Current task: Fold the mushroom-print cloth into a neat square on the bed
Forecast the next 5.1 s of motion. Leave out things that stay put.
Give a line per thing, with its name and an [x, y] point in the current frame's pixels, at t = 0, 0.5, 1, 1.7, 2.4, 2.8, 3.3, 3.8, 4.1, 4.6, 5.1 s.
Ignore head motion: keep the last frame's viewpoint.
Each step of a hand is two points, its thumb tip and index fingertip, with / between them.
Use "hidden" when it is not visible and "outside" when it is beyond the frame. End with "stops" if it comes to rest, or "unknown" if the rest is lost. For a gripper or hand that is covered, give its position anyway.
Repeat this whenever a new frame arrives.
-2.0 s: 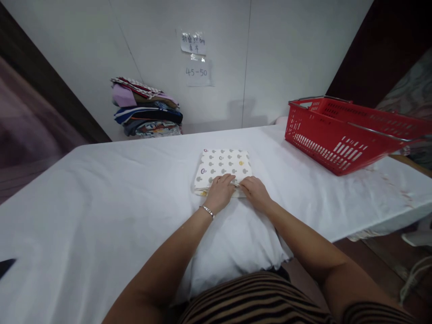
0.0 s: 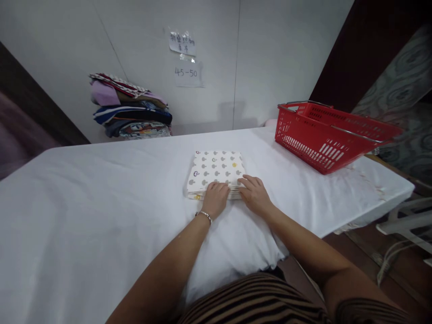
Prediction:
left hand: [227, 191]/[230, 193] [227, 192]/[230, 194] [229, 195]/[230, 185] [194, 178]/[188, 178] [204, 195]/[206, 194] [201, 194]/[205, 191] [213, 193]/[216, 195] [214, 194]/[217, 196] [214, 193]/[217, 195] [209, 196]/[211, 195] [208, 195]/[211, 191]
right hand: [242, 191]/[238, 192] [246, 191]/[241, 194] [245, 192]/[240, 187] [234, 164]/[238, 154] [222, 190]/[219, 191] [222, 189]/[219, 191] [225, 188]/[220, 189] [226, 190]/[220, 191] [223, 193]/[218, 193] [223, 193]/[221, 197] [223, 193]/[221, 197]

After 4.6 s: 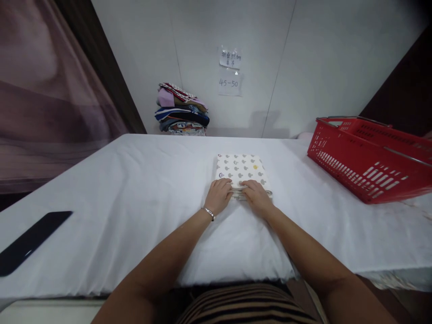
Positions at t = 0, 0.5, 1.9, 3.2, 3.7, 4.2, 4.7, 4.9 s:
left hand: [231, 192]/[233, 192] [230, 191]/[233, 188] [231, 191]/[232, 192] [227, 176]/[229, 178] [226, 179]/[229, 180] [227, 178]/[229, 176] [235, 189]/[237, 183] [235, 188]/[237, 180]
right hand: [244, 193]/[241, 196] [244, 193]/[242, 196] [238, 193]/[234, 192] [228, 192]/[227, 193] [225, 192]/[224, 193] [232, 196]/[227, 191] [252, 203]/[246, 189] [275, 192]/[269, 184]

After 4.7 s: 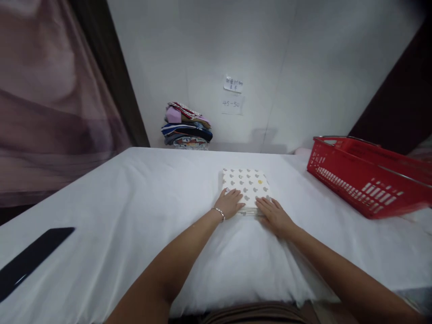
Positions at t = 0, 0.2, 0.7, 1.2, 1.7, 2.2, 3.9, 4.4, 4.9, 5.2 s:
left hand: [243, 204]/[244, 198] [243, 203]/[244, 195] [263, 209]/[263, 208] [265, 207]/[264, 207] [253, 205]/[249, 207] [240, 198]/[237, 190] [223, 182]/[218, 183] [227, 193]/[216, 193] [228, 196]/[216, 197] [227, 200]/[219, 200]
right hand: [260, 218]/[253, 204] [282, 207]/[275, 199] [279, 208]/[276, 206] [276, 209]/[274, 206] [279, 211]/[276, 209] [255, 191]/[257, 182] [253, 177]/[260, 170] [260, 191]/[268, 184] [257, 193]/[257, 182] [227, 213]/[222, 203]

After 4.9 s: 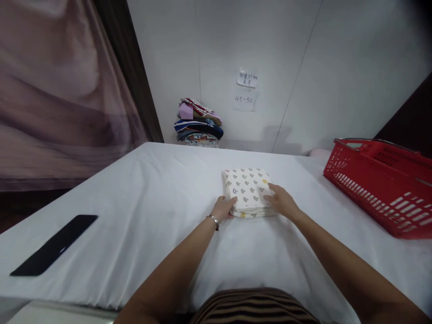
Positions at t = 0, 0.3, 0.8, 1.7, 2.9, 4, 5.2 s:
left hand: [237, 198]/[224, 197] [235, 201]/[227, 200] [224, 179]/[221, 172] [224, 172]/[226, 170] [241, 181]/[237, 172] [278, 206]/[275, 201] [280, 200]/[280, 202]
right hand: [267, 196]/[267, 185] [235, 215]/[231, 205] [239, 218]/[230, 207] [235, 214]/[229, 210] [264, 172]/[263, 171] [285, 210]/[284, 205] [287, 209]/[285, 207]

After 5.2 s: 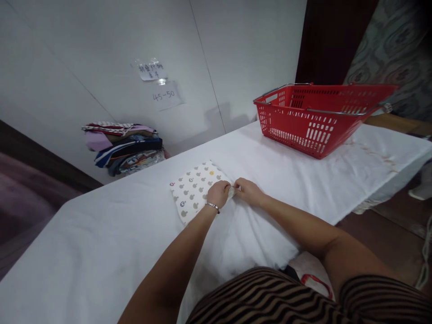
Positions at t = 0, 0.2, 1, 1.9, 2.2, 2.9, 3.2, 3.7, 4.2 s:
left hand: [228, 186]/[231, 187] [228, 186]/[231, 187] [221, 181]/[223, 175] stops
right hand: [236, 191]/[235, 189] [234, 192]/[235, 188] [232, 189]/[233, 188] [235, 189]/[235, 187] [235, 191]/[234, 191] [222, 177]/[217, 174] [201, 177]/[203, 167] [201, 184]/[202, 175] [209, 192]/[208, 183]

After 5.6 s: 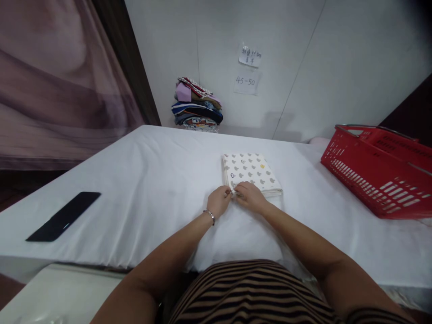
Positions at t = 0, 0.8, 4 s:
left hand: [230, 195]/[231, 194] [227, 187]/[228, 188] [230, 183]/[225, 182]
right hand: [235, 198]/[234, 193] [239, 188]/[240, 191] unknown

